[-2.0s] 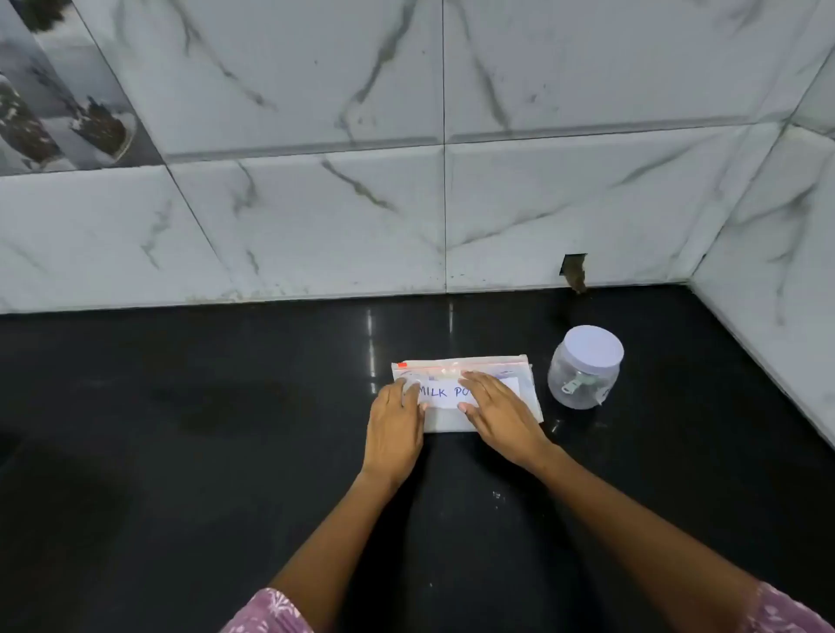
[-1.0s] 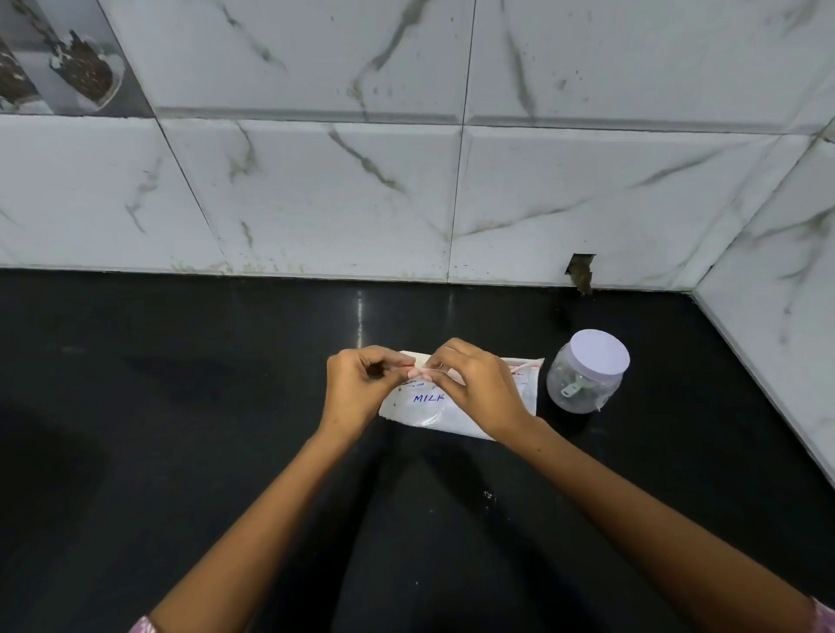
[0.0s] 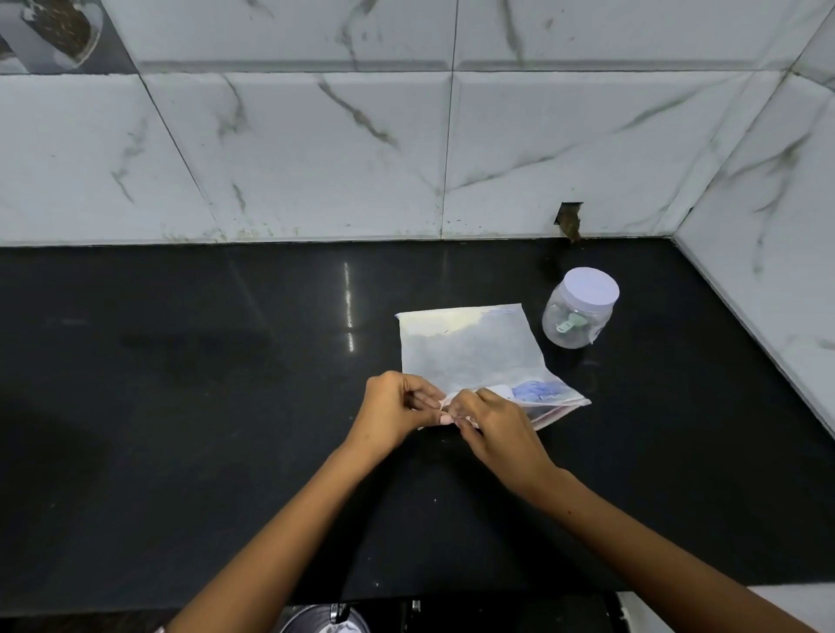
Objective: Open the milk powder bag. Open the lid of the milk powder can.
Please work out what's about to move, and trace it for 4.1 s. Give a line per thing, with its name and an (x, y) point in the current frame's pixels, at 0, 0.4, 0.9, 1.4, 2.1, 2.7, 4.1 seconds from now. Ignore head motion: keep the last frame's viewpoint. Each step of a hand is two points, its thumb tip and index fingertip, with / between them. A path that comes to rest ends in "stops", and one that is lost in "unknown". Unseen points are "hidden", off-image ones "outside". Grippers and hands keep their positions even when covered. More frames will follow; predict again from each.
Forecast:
clear zip bag labelled milk powder: (476, 362) (493, 365) (493, 362) (490, 360) (484, 363) stops
left hand: (452, 422)/(445, 403) (473, 427)/(471, 425) (469, 413)/(474, 406) (501, 429)/(512, 414) (592, 326)/(557, 283) (590, 317)/(563, 290) (601, 320)/(556, 290)
right hand: (460, 414)/(453, 409) (489, 428)/(489, 427) (545, 429)/(544, 416) (584, 414)/(583, 403) (582, 297)/(601, 274) (573, 305)/(588, 280) (568, 303)/(591, 269)

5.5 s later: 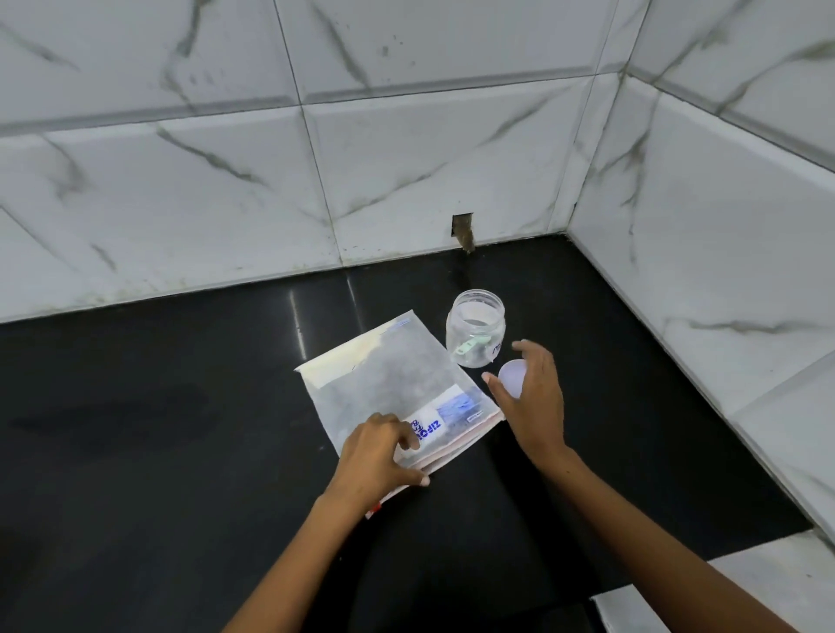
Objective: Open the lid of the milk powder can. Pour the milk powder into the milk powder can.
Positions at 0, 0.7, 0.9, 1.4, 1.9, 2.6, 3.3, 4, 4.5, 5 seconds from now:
clear zip bag labelled milk powder: (394, 398) (364, 432) (364, 432) (364, 432) (367, 416) (368, 356) (345, 375) (394, 327) (358, 348) (335, 356)
clear plastic jar with scoop inside: (475, 330) (369, 343) (286, 418) (272, 439) (281, 442) stops
left hand: (431, 478)/(417, 446) (354, 422)/(319, 380) (302, 451)/(245, 401) (287, 476)/(226, 449) (404, 479)/(394, 469) (326, 266)/(333, 277) (427, 282)/(423, 282) (414, 231)/(417, 235) (285, 298)/(282, 297) (264, 314)/(263, 316)
right hand: (486, 375)/(514, 346) (372, 356)/(388, 352) (287, 433)/(299, 418) (357, 448)/(354, 435) (422, 466)/(412, 457) (401, 253)/(393, 249) (446, 315)/(459, 276) (482, 343)/(489, 346) (472, 315)/(489, 290) (459, 308)/(461, 304)

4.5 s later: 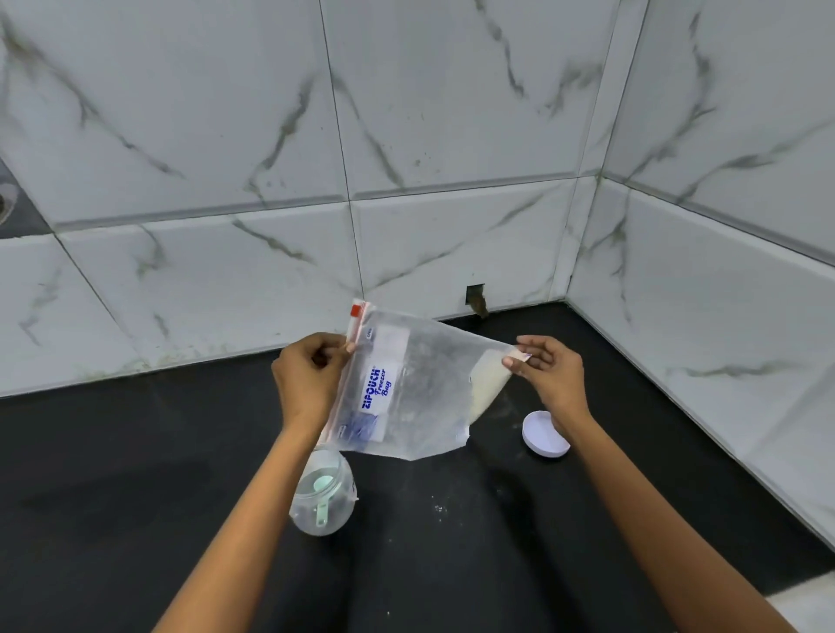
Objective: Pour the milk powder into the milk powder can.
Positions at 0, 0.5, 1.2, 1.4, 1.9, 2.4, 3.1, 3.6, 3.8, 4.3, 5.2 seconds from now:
clear zip bag labelled milk powder: (417, 385) (396, 393) (398, 384) (393, 354) (364, 328) (332, 362) (328, 380) (327, 387) (323, 385) (332, 412) (309, 359)
left hand: (352, 346)/(349, 345) (330, 360)/(331, 361) (324, 359)/(326, 358) (306, 336)/(303, 334) (243, 314)/(244, 305) (209, 376)/(210, 370) (258, 451)/(261, 443) (255, 452)/(255, 442) (255, 452)/(254, 443) (257, 452)/(256, 442) (251, 447)/(253, 442)
right hand: (505, 361)/(518, 341) (491, 357)/(493, 353) (445, 399)/(449, 396) (451, 361)/(452, 357) (434, 331)/(435, 322) (417, 342)/(419, 333) (426, 392)/(421, 358) (447, 387)/(451, 373) (453, 370)/(456, 379) (425, 443)/(428, 431) (435, 365)/(436, 347)

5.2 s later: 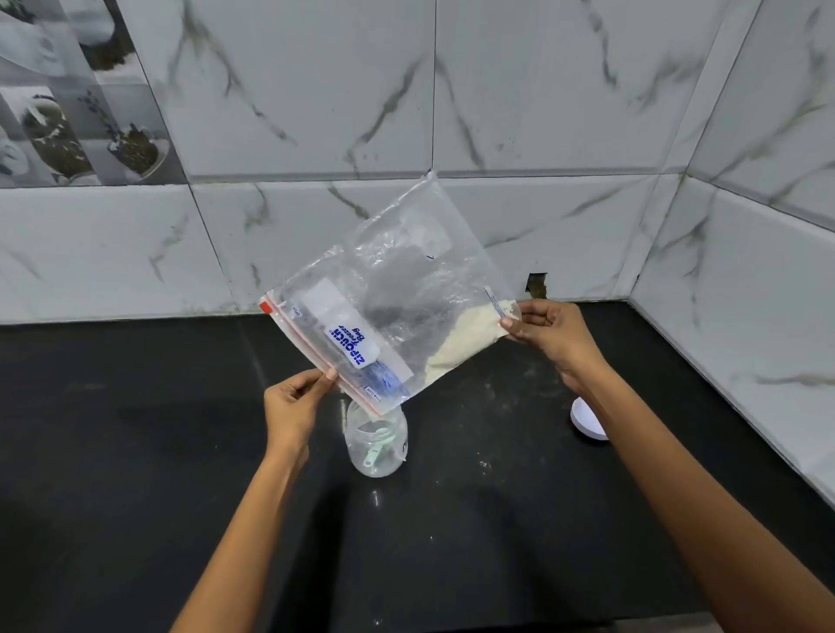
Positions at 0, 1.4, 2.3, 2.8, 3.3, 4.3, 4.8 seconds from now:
clear zip bag labelled milk powder: (398, 298) (376, 312) (365, 305) (370, 311) (361, 311) (342, 320) (334, 326)
left hand: (334, 372)/(337, 368) (328, 397)/(325, 388) (328, 402)/(336, 390) (332, 408)/(340, 391) (332, 414)/(341, 399) (333, 420)/(338, 403) (330, 422)/(337, 406)
right hand: (502, 324)/(503, 310) (486, 297)/(482, 297) (481, 288)/(479, 289) (483, 288)/(483, 289) (471, 287)/(473, 286) (432, 293)/(442, 295) (422, 292)/(428, 291)

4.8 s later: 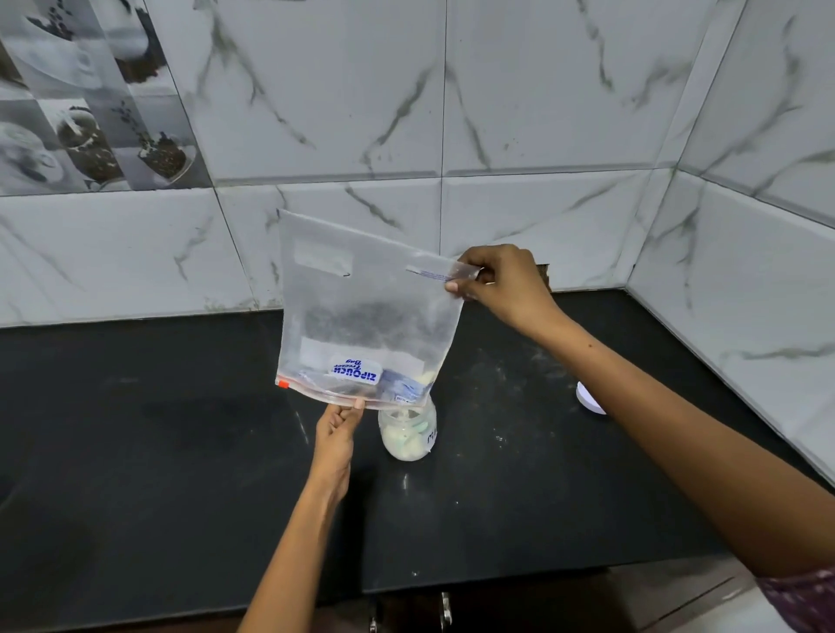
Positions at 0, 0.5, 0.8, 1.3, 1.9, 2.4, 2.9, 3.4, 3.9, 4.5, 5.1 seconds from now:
clear zip bag labelled milk powder: (369, 313) (371, 310) (365, 321) (356, 321) (357, 314) (350, 319) (356, 320) (361, 316) (351, 331) (360, 372) (361, 375)
left hand: (365, 401)/(369, 387) (369, 401)/(373, 388) (369, 402)/(373, 387) (368, 405)/(371, 391) (365, 405)/(366, 388) (365, 406)/(368, 393) (368, 406)/(373, 400) (363, 409)/(369, 408) (365, 415)/(371, 413) (365, 402)/(366, 393) (369, 386)/(371, 377)
right hand: (451, 280)/(457, 279) (455, 282)/(464, 283) (450, 286)/(460, 287) (440, 303)/(451, 283) (425, 379)/(431, 378) (422, 371)/(426, 375) (434, 377)/(431, 378) (429, 377)/(433, 377) (418, 380)/(426, 377) (419, 399)/(427, 388) (414, 349)/(415, 368)

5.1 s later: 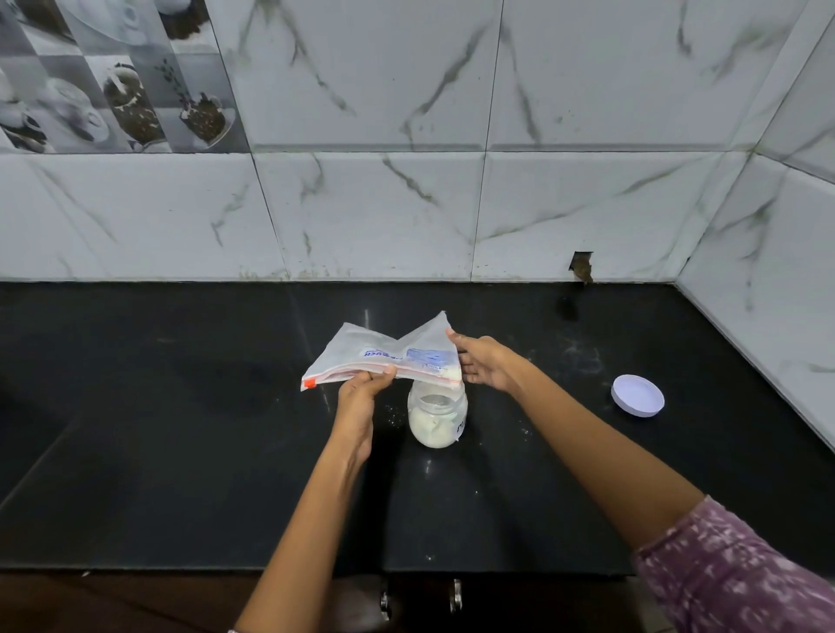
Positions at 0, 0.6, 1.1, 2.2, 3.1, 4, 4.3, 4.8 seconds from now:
clear zip bag labelled milk powder: (388, 355) (395, 296) (416, 284) (419, 278) (442, 282) (425, 299) (400, 319) (389, 326)
left hand: (396, 367)/(398, 358) (390, 378)/(392, 370) (401, 383)/(404, 370) (389, 376)/(390, 356) (417, 383)/(417, 381) (411, 381)/(406, 377) (418, 387)/(409, 373) (417, 386)/(411, 372)
right hand: (443, 333)/(442, 352) (453, 308)/(449, 297) (472, 326)/(470, 306) (483, 294)/(488, 289) (474, 310)/(477, 305) (467, 329)/(471, 315) (464, 345)/(472, 333) (449, 354)/(451, 350)

